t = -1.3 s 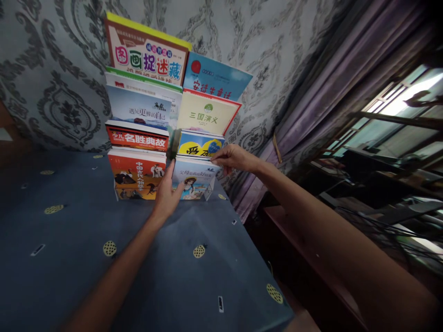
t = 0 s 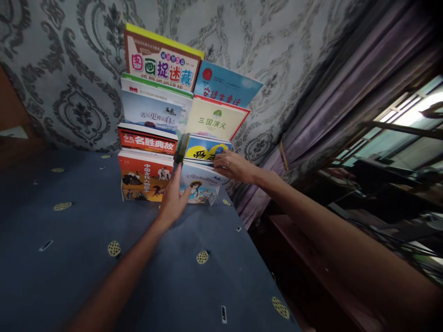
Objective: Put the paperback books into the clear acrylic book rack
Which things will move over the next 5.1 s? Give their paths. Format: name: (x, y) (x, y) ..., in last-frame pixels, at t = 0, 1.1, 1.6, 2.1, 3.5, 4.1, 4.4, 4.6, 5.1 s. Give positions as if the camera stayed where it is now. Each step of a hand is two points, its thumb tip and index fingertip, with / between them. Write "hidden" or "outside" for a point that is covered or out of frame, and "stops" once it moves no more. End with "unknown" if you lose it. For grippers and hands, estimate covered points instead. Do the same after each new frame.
right hand: (212, 169)/(220, 176) (213, 169)/(222, 177) (212, 166)/(212, 170) (197, 157)/(197, 160) (196, 155)/(195, 159) (196, 154)/(195, 159) (196, 155)/(195, 160) (194, 156)/(196, 162) (191, 169)/(187, 163)

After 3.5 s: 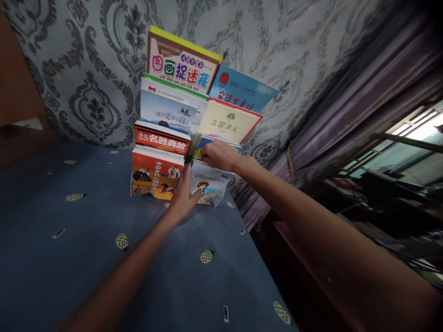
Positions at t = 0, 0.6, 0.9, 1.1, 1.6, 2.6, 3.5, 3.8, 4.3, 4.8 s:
light blue paperback with girl on cover: (208, 185) (208, 185) (207, 185) (208, 185) (205, 186) (200, 189) (204, 185) stops
left hand: (201, 188)/(193, 162) (203, 186)/(193, 160) (202, 187)/(193, 161) (201, 190)/(190, 163) (200, 191)/(189, 167) (192, 215)/(188, 190) (179, 211)/(179, 193) (180, 207)/(180, 190) (182, 197)/(181, 193) (183, 197)/(184, 195)
right hand: (207, 156)/(205, 160) (206, 155)/(204, 160) (206, 156)/(204, 160) (204, 157)/(205, 163) (200, 170)/(196, 163) (189, 168)/(187, 166) (204, 214)/(200, 212) (209, 207)/(213, 197) (210, 201)/(213, 190) (210, 202)/(212, 189)

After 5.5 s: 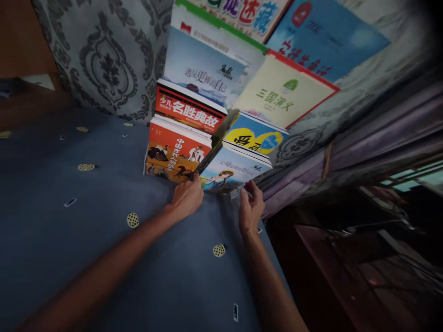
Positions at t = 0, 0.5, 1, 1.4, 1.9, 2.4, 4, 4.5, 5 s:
left hand: (200, 188)/(196, 173) (207, 189)/(204, 169) (213, 188)/(207, 164) (230, 174)/(215, 145) (230, 174)/(215, 145) (234, 181)/(215, 148) (208, 125)/(212, 117) (198, 219)/(200, 215) (185, 211)/(191, 197)
right hand: (242, 188)/(247, 179) (243, 179)/(245, 170) (251, 177)/(253, 170) (268, 167)/(264, 159) (267, 165)/(265, 158) (270, 164)/(268, 156) (152, 218)/(153, 215) unknown

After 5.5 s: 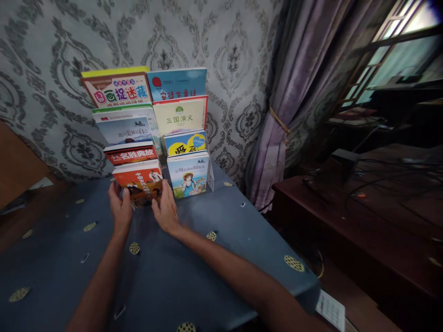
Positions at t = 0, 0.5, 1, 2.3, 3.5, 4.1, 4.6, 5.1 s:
left hand: (127, 186)/(116, 178) (129, 188)/(123, 177) (128, 190)/(120, 179) (131, 208)/(127, 191) (131, 208)/(126, 191) (131, 206)/(128, 193) (131, 207)/(126, 194) (130, 201)/(131, 192)
right hand: (153, 200)/(161, 179) (155, 191)/(162, 175) (155, 193)/(163, 177) (151, 197)/(160, 183) (159, 217)/(164, 201) (161, 219)/(162, 204) (162, 220)/(161, 204) (192, 190)/(189, 185)

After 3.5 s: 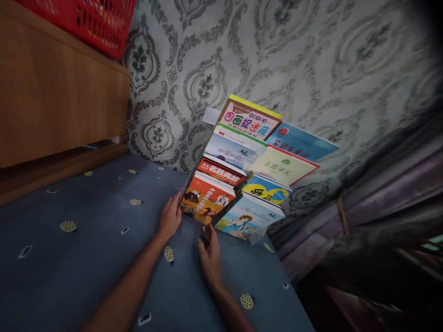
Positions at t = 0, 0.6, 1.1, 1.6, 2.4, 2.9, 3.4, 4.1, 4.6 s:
left hand: (177, 208)/(182, 191) (178, 207)/(181, 193) (179, 208)/(180, 193) (200, 211)/(205, 203) (253, 220)/(262, 204) (251, 238)/(266, 227) (254, 222)/(250, 194) (255, 218)/(245, 189) (254, 218)/(245, 189)
right hand: (201, 237)/(208, 223) (199, 240)/(204, 223) (199, 241)/(204, 224) (259, 240)/(253, 231) (281, 212)/(275, 203) (284, 215)/(279, 205) unknown

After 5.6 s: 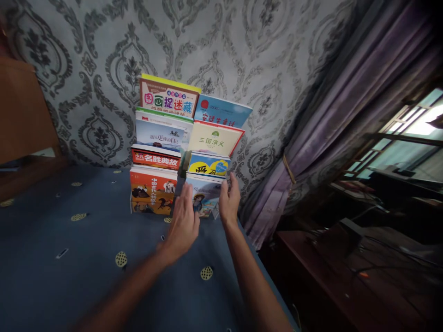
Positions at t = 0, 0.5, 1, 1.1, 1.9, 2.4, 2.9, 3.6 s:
left hand: (193, 212)/(192, 185) (180, 250)/(192, 226) (179, 253)/(190, 228) (179, 253)/(190, 229) (179, 250)/(188, 229) (161, 228)/(172, 220) (202, 161)/(200, 142) (138, 105)/(137, 97)
right hand: (225, 180)/(227, 171) (190, 158)/(198, 152) (183, 169)/(183, 167) (179, 176)/(178, 177) (179, 212)/(180, 217) (180, 215)/(175, 212) (231, 158)/(232, 149) (192, 138)/(189, 132)

